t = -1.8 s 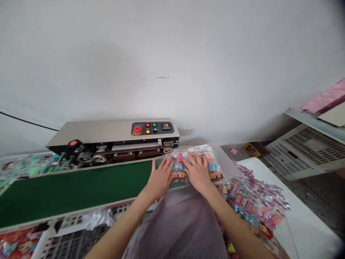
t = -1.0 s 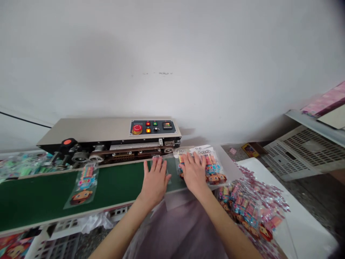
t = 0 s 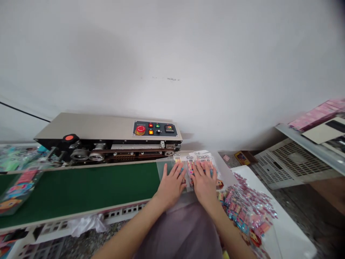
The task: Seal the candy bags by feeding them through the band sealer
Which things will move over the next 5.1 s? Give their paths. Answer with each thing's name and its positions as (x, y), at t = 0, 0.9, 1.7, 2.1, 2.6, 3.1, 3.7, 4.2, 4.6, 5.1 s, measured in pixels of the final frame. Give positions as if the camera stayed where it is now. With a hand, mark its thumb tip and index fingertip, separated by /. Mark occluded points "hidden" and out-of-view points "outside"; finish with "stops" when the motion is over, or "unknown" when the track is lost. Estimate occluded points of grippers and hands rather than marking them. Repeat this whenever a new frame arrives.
cartoon girl candy bag: (178, 172) (91, 182) hidden hidden hidden hidden hidden hidden hidden hidden
cartoon girl candy bag: (192, 170) (181, 171) (126, 177) (126, 177) (126, 177) hidden hidden hidden hidden hidden
cartoon girl candy bag: hidden hidden (182, 170) (180, 173) (158, 174) (106, 179) (106, 179) hidden hidden hidden
cartoon girl candy bag: hidden hidden hidden hidden (183, 170) (176, 172) (123, 177) (123, 177) hidden hidden
left hand: (187, 183)/(187, 170) (189, 183)/(188, 170) (188, 181)/(187, 169) (187, 183)/(186, 170) (171, 178)/(169, 167) (185, 181)/(183, 168) (190, 183)/(188, 169) (188, 180)/(185, 168) (188, 181)/(188, 168) (180, 179)/(183, 166)
right hand: (194, 175)/(192, 165) (186, 160)/(180, 158) (187, 161)/(179, 157) (196, 166)/(189, 159) (185, 171)/(187, 163) (183, 170)/(188, 160) (184, 160)/(179, 155) (194, 163)/(191, 157) (189, 160)/(183, 158) (198, 176)/(195, 168)

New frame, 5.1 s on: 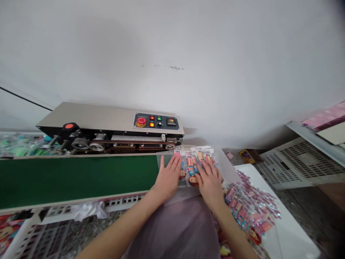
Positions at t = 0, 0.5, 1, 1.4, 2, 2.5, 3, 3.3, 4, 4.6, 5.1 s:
cartoon girl candy bag: (178, 165) (144, 166) (144, 166) (144, 166) hidden hidden hidden hidden hidden hidden hidden
cartoon girl candy bag: (192, 169) (184, 164) (183, 166) (183, 168) (175, 168) (133, 168) (133, 168) (133, 168) hidden hidden hidden
cartoon girl candy bag: hidden hidden hidden hidden (188, 164) (189, 169) (184, 167) (184, 168) (166, 163) (95, 169) (95, 169)
cartoon girl candy bag: hidden hidden hidden hidden hidden hidden hidden hidden (188, 165) (178, 167) (143, 166)
left hand: (179, 173)/(182, 160) (182, 172)/(182, 161) (188, 179)/(188, 165) (187, 180)/(187, 166) (183, 173)/(182, 161) (188, 178)/(187, 165) (185, 178)/(187, 165) (186, 178)/(187, 165) (172, 175)/(172, 163) (186, 174)/(184, 162) (173, 174)/(171, 162)
right hand: (198, 171)/(195, 163) (189, 155)/(183, 151) (187, 154)/(182, 154) (188, 153)/(182, 152) (190, 169)/(190, 160) (190, 154)/(183, 154) (193, 156)/(184, 152) (192, 157)/(185, 152) (180, 162)/(183, 153) (195, 168)/(192, 160) (199, 160)/(195, 153)

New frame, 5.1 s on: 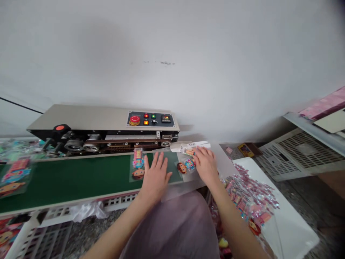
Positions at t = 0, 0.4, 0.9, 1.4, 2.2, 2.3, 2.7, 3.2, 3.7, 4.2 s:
cartoon girl candy bag: (139, 165) (88, 170) (88, 170) hidden hidden hidden hidden hidden hidden hidden
cartoon girl candy bag: (187, 165) (186, 166) (189, 166) (183, 167) (178, 169) (178, 167) (170, 164) (137, 165) (72, 174) (72, 174)
cartoon girl candy bag: hidden hidden (221, 159) (203, 224) (200, 225) (198, 222) (193, 221) (179, 160) (173, 163) (137, 165)
left hand: (169, 171)/(167, 160) (179, 181)/(180, 169) (187, 182)/(191, 171) (182, 184)/(186, 174) (186, 181)/(187, 168) (187, 180)/(187, 167) (182, 171)/(181, 158) (167, 167)/(170, 157) (180, 174)/(180, 160) (169, 170)/(168, 161)
right hand: (195, 156)/(192, 149) (188, 145)/(187, 147) (234, 157)/(236, 157) (213, 204)/(210, 204) (206, 202)/(203, 204) (204, 200)/(202, 203) (197, 197)/(196, 201) (185, 147)/(184, 149) (190, 162)/(191, 151) (186, 160)/(188, 152)

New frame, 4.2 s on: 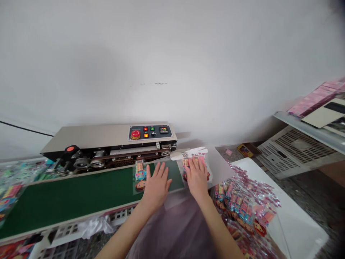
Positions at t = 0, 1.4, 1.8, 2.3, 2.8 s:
cartoon girl candy bag: hidden (166, 170) (135, 177) stops
cartoon girl candy bag: hidden (176, 168) (173, 170) (153, 176) (101, 185)
cartoon girl candy bag: hidden hidden (190, 169) (179, 169) (178, 170)
left hand: (170, 178)/(169, 169) (173, 177)/(171, 165) (169, 175)/(168, 165) (168, 175)/(164, 165) (185, 181)/(182, 168)
right hand: (185, 167)/(187, 159) (179, 171)/(178, 162) (184, 167)/(183, 159) (176, 166)/(179, 158) (181, 159)/(175, 157)

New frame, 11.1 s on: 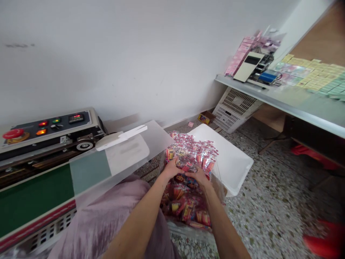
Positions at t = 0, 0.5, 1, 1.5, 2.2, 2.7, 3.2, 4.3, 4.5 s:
bunch of candy bags: (187, 162) (190, 167) (184, 160) (117, 135) (113, 147) (136, 146) (129, 148) stops
left hand: (187, 174)/(184, 159) (191, 175)/(189, 163) (182, 166)/(181, 146) (111, 147)/(113, 126) (108, 147)/(111, 141) (121, 142)/(120, 139) (105, 151)/(107, 140) (105, 169)/(109, 155) (107, 168)/(108, 155)
right hand: (185, 173)/(188, 164) (189, 174)/(191, 165) (181, 162)/(184, 155) (114, 144)/(121, 132) (111, 147)/(119, 138) (138, 139)/(147, 126) (130, 143)/(134, 130) (116, 152)/(114, 146) (116, 155)/(113, 148)

